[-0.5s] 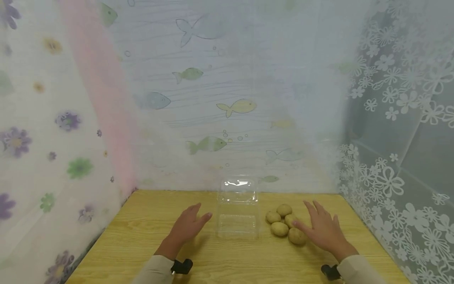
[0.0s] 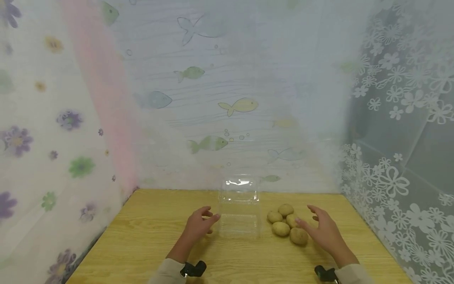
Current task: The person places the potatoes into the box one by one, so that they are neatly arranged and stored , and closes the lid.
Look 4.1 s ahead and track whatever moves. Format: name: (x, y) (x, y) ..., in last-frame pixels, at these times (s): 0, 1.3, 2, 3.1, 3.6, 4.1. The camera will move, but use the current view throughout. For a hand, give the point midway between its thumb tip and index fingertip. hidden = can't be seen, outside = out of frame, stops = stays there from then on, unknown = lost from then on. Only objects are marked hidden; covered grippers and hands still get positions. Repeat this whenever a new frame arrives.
yellow potato: (299, 236) (299, 236) (299, 237) (299, 236) (299, 232) (293, 227)
left hand: (213, 211) (215, 220) stops
right hand: (299, 211) (300, 222) (299, 230) (297, 234) (297, 230) (291, 225)

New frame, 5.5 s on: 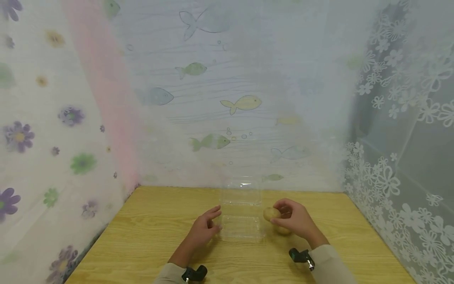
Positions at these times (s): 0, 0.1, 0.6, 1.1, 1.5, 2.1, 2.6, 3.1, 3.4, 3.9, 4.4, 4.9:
yellow potato: (272, 214) (270, 213) (262, 211) (253, 210) (243, 205) (237, 209) (232, 214) (230, 216) stops
right hand: (270, 214) (268, 213) (259, 211) (251, 210) (241, 205) (234, 209) (230, 213) stops

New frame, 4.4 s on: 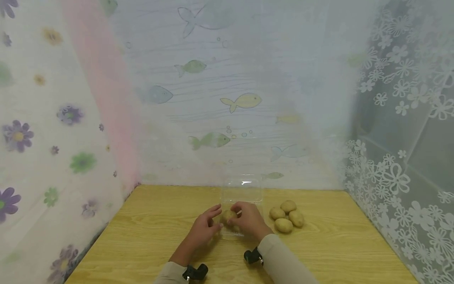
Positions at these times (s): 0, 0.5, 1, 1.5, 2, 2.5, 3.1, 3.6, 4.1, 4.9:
right hand: (227, 216) (228, 215) (229, 217) (228, 216) (229, 214) (234, 210) (255, 210) (274, 206) (292, 206) (295, 209)

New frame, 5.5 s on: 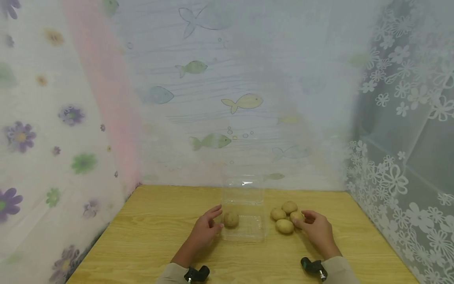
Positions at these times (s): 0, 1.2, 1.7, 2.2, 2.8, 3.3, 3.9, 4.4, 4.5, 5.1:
yellow potato: (297, 219) (298, 218) (298, 218) (299, 218) (299, 218) (298, 217) (294, 211) (285, 203) (283, 201) (275, 198)
right hand: (295, 215) (296, 216) (297, 216) (297, 217) (297, 216) (297, 215) (291, 207) (284, 199) (282, 198) (274, 195)

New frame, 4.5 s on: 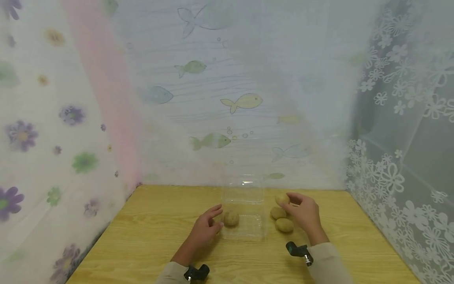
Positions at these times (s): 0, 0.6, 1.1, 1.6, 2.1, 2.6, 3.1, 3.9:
yellow potato: (282, 200) (274, 197) (269, 200) (261, 204) (255, 209) (250, 214) (248, 219) (248, 222)
right hand: (282, 197) (273, 194) (267, 198) (259, 202) (252, 208) (248, 214) (246, 216) (245, 218)

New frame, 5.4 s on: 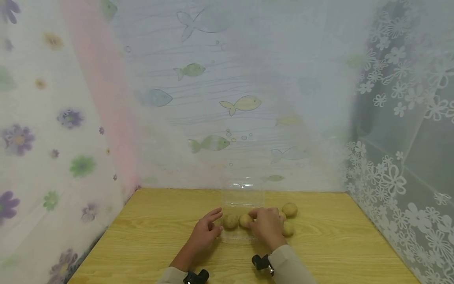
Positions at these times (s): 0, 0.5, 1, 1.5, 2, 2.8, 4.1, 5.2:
yellow potato: (289, 210) (289, 210) (289, 210) (289, 210) (289, 210) (289, 210) (287, 208) (287, 198)
right hand: (245, 218) (245, 217) (244, 216) (247, 207) (262, 196) (282, 196) (282, 206) (283, 193)

